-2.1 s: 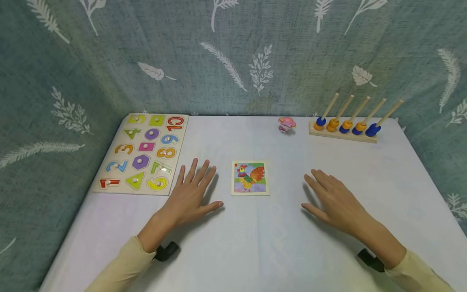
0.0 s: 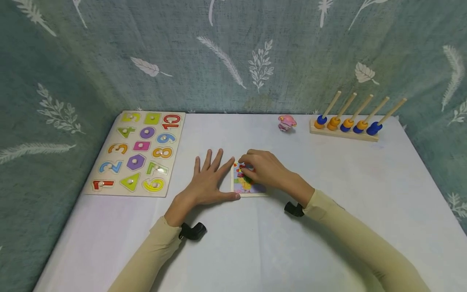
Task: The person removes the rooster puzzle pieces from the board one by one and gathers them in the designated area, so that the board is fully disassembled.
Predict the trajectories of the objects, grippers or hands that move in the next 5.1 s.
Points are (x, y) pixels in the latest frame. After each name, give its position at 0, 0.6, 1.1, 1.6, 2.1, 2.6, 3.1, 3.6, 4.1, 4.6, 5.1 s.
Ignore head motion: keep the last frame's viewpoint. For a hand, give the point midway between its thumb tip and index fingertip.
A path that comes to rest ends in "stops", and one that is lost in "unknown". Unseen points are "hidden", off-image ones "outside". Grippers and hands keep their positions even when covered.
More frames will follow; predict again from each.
rooster head puzzle piece with red sun: (238, 169) (238, 169) (238, 168) (237, 167) (238, 167) (240, 167) (238, 166) (245, 159) (260, 158) (276, 156) (283, 160)
right hand: (235, 168) (232, 168) (232, 168) (230, 167) (231, 168) (229, 169) (229, 167) (233, 160) (249, 160) (265, 159) (273, 162)

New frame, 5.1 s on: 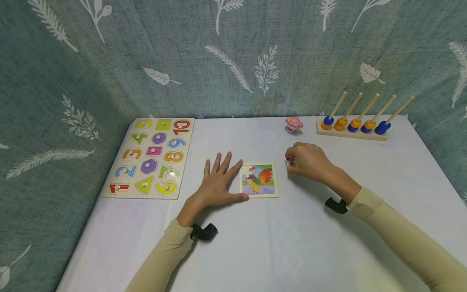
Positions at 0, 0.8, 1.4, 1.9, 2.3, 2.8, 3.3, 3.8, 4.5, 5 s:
right hand: (281, 163) (286, 167) (279, 169) (279, 169) (280, 169) (277, 163) (266, 158) (253, 161) (244, 173) (244, 174)

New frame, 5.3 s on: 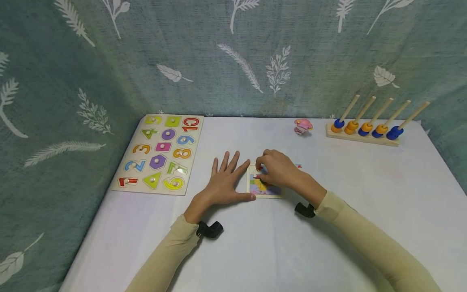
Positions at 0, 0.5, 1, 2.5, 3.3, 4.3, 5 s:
blue and green sky puzzle piece: (263, 170) (262, 169) (262, 170) (275, 162) (295, 164) (315, 167) (313, 168)
right hand: (252, 174) (253, 173) (254, 173) (263, 167) (284, 168) (305, 171) (302, 171)

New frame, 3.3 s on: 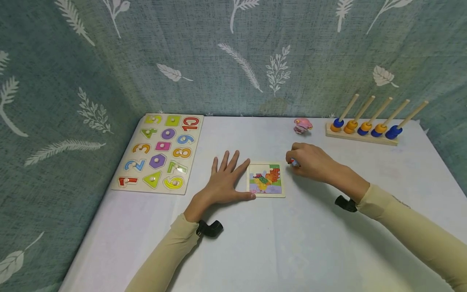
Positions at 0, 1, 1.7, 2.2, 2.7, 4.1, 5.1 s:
blue and green sky puzzle piece: (295, 163) (315, 167) (313, 167) (313, 167) (314, 166) hidden (313, 167)
right hand: (284, 167) (304, 170) (302, 171) (301, 170) (301, 170) (268, 172) (264, 174)

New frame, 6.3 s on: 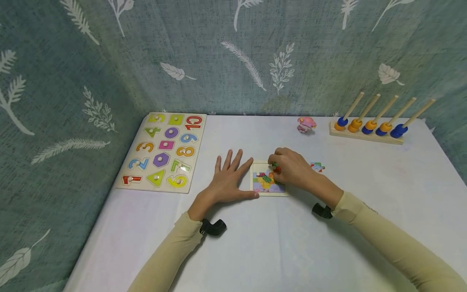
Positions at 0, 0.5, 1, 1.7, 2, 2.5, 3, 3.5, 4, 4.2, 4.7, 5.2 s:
red and green rooster tail puzzle piece: (275, 167) (279, 166) (287, 164) (304, 163) (312, 163) (330, 164) (339, 164) (334, 167) stops
right hand: (265, 169) (267, 168) (275, 167) (291, 166) (299, 166) (316, 166) (325, 165) (321, 169) (320, 169) (320, 169) (317, 164) (303, 161)

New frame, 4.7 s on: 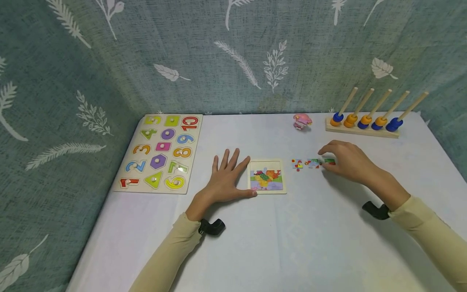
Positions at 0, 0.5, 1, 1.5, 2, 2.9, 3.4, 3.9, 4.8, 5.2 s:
right hand: (314, 160) (300, 158) (281, 159) (262, 166) (250, 170) (247, 176) stops

